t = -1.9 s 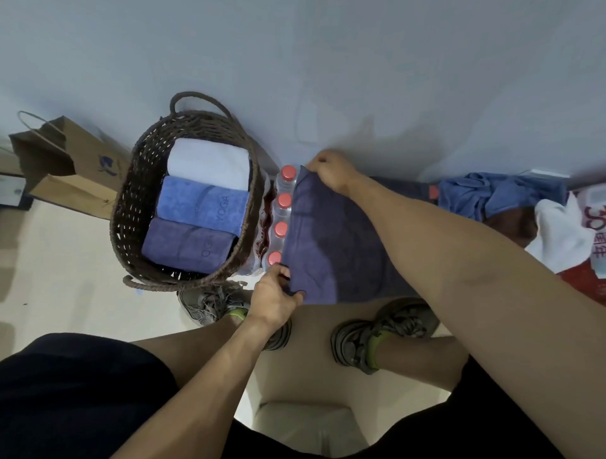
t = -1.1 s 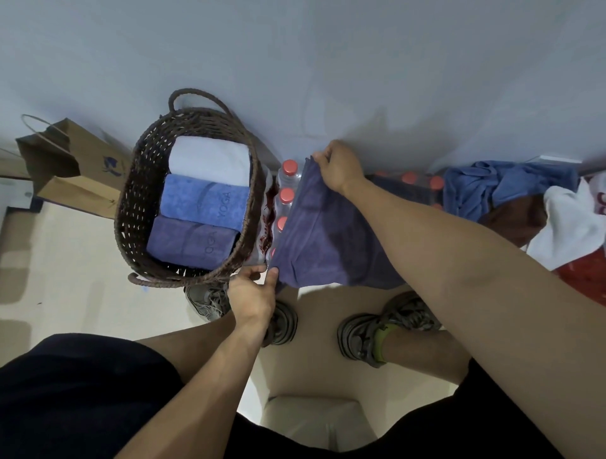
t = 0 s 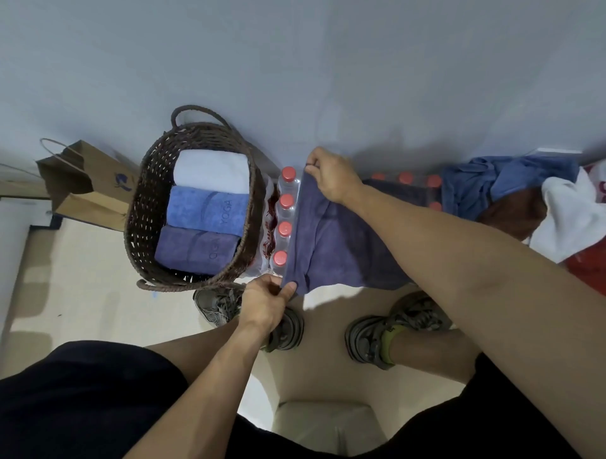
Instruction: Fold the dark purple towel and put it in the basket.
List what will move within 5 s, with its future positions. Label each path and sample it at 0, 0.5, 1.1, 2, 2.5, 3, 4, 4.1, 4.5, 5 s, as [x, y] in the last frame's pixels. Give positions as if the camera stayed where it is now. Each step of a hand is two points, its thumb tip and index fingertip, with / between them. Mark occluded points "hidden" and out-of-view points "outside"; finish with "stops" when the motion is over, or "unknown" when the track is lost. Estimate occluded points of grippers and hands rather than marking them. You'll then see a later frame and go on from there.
dark purple towel: [347, 237] [338, 240] [355, 235] [364, 228] [363, 226] [359, 228] [361, 225] [360, 226] [358, 225] [342, 209]
left hand: [291, 285]/[286, 291] [287, 286]/[283, 298] [293, 282]/[285, 294] [308, 205]/[305, 187] [308, 181]/[305, 174] [300, 173]/[295, 176] [291, 169]/[296, 170] [291, 169]/[296, 170] [287, 167]/[288, 165] [389, 219]/[403, 187]
right hand: [310, 167]/[312, 169] [299, 177]/[305, 166] [416, 195]/[430, 185] [428, 172]/[434, 178] [427, 161]/[433, 167] [415, 176]/[420, 176] [419, 161]/[421, 169] [417, 162]/[423, 174] [417, 162]/[424, 183] [407, 222]/[417, 227]

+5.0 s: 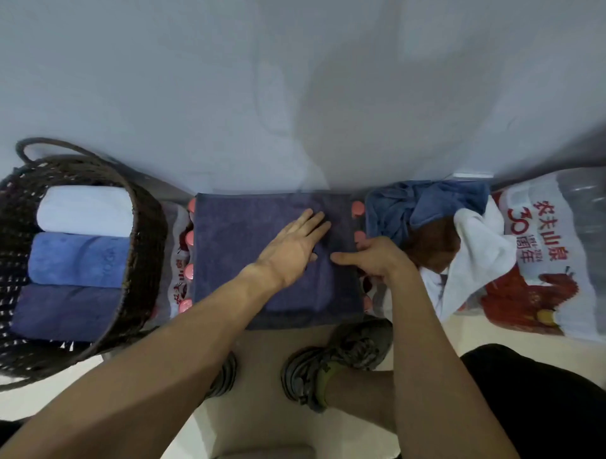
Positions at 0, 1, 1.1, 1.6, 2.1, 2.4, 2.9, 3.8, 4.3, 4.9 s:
dark purple towel: [260, 244] [278, 248] [279, 268] [279, 275] [276, 283] [276, 287] [276, 282] [273, 300] [272, 281] [275, 270]
left hand: [313, 252]/[325, 217] [294, 306]/[296, 274] [275, 325]/[272, 301] [228, 320]/[216, 328] [202, 332]/[194, 342] [188, 332]/[188, 339] [194, 332]/[182, 344] [175, 300]/[179, 314] [180, 260]/[185, 266] [187, 242]/[183, 252]
right hand: [329, 257]/[342, 259] [343, 329]/[352, 333] [355, 317]/[358, 324] [368, 316]/[368, 309] [355, 331]/[356, 334] [356, 340]/[360, 347] [367, 327]/[369, 320] [361, 294]/[362, 300] [346, 232]/[347, 241] [343, 217]/[347, 230]

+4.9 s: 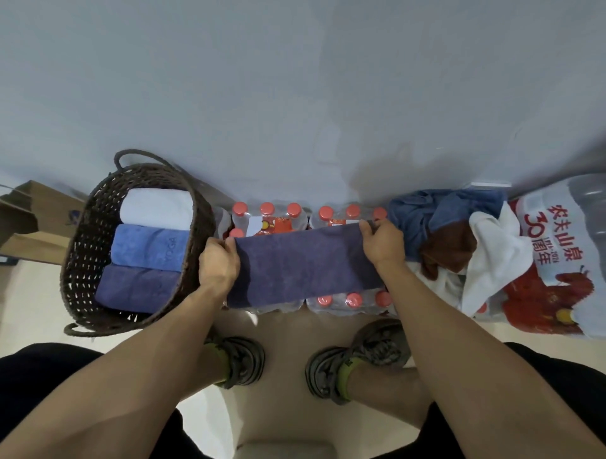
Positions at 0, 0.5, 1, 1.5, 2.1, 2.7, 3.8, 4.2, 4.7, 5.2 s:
dark purple towel: [303, 265] [304, 265] [308, 275] [310, 277] [312, 275] [348, 273] [304, 261] [302, 262] [300, 264] [303, 286]
left hand: [230, 237]/[226, 246] [244, 293]/[228, 299] [233, 297]/[231, 304] [285, 278]/[273, 246] [280, 278]/[265, 249] [341, 287]/[342, 255] [281, 262]/[283, 251] [277, 268]/[272, 252] [280, 291]/[270, 288] [305, 282]/[310, 267]
right hand: [366, 220]/[370, 233] [374, 268]/[383, 282] [381, 308]/[397, 309] [368, 274]/[382, 284] [372, 250]/[378, 271] [394, 250]/[400, 275] [302, 283]/[307, 268] [284, 296]/[285, 274] [286, 309]/[286, 276] [307, 306]/[304, 249]

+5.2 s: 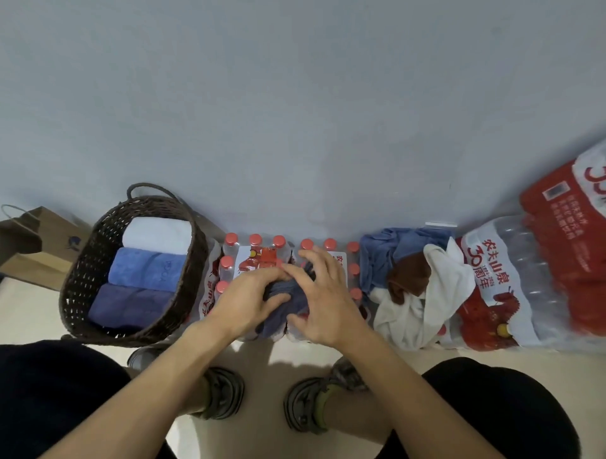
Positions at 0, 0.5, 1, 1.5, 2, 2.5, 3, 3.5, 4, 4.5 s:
dark purple towel: [286, 298] [302, 323] [315, 306] [315, 308] [319, 304] [319, 313] [319, 317] [324, 317] [302, 304] [186, 290]
left hand: [288, 295]/[292, 281] [283, 294]/[287, 284] [299, 344]/[302, 315] [299, 348]/[305, 310] [303, 309]/[299, 303] [297, 300]/[290, 291] [303, 309]/[292, 301] [315, 314]/[300, 306] [300, 314]/[311, 291] [155, 269]/[165, 266]
right hand: [288, 317]/[287, 266] [323, 307]/[321, 305] [309, 343]/[311, 318] [333, 341]/[327, 322] [330, 321]/[331, 305] [341, 300]/[347, 295] [341, 302]/[348, 298] [345, 307]/[349, 299] [286, 333]/[287, 272] [189, 288]/[204, 297]

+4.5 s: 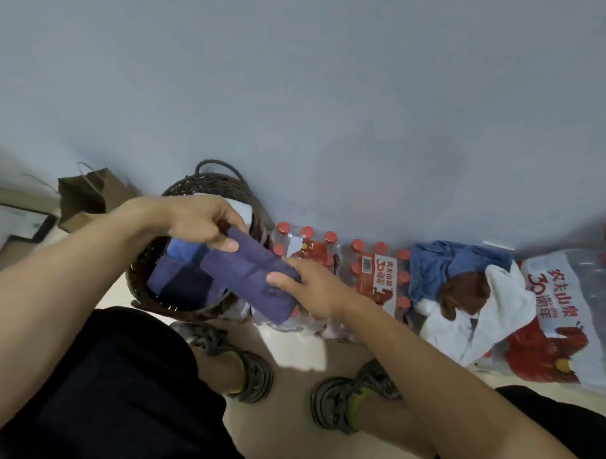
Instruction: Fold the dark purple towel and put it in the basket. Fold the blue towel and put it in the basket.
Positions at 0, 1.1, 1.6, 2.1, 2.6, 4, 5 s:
dark purple towel: [251, 274] [186, 283] [174, 273] stops
blue towel: [445, 262] [445, 262] [445, 262] [445, 262] [456, 262] [400, 267] [365, 282]
white towel: [492, 315] [492, 315] [492, 315] [492, 315] [452, 333] [524, 325] [524, 325]
left hand: [233, 250]/[243, 249] [162, 269]/[171, 251] [171, 249]/[177, 238] [404, 289]/[394, 292] [450, 262]/[448, 257] [376, 238]/[376, 249] [372, 246]/[370, 261]
right hand: [266, 274]/[277, 286] [197, 297]/[199, 265] [227, 282]/[228, 265] [475, 284]/[482, 288] [452, 305]/[462, 288] [385, 295]/[388, 262] [382, 268]/[373, 256]

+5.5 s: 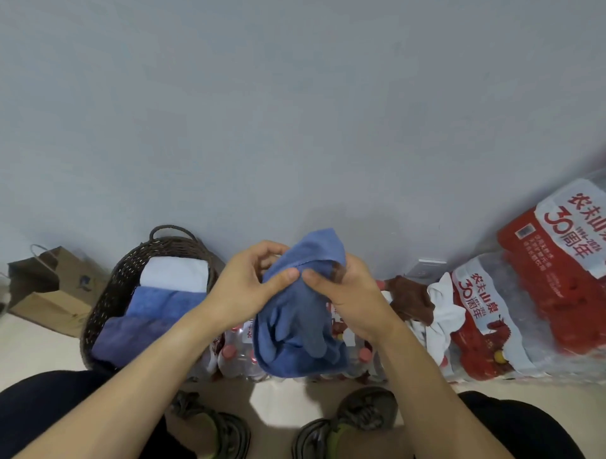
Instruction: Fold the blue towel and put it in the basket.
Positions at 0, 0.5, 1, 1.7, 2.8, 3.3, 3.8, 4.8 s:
blue towel: [299, 308] [289, 314] [287, 300] [268, 307] [273, 332] [294, 301] [272, 308] [281, 349]
left hand: [297, 272]/[294, 259] [271, 248]/[289, 261] [273, 270]/[272, 247] [246, 256]/[262, 232] [265, 272]/[250, 282] [318, 305]/[307, 281] [284, 254]/[288, 268] [321, 329]/[322, 340]
right hand: [306, 268]/[298, 260] [295, 288]/[310, 258] [307, 283]/[319, 262] [301, 300]/[306, 297] [323, 324]/[328, 329] [306, 269]/[303, 269] [286, 298]/[281, 281] [309, 332]/[307, 309]

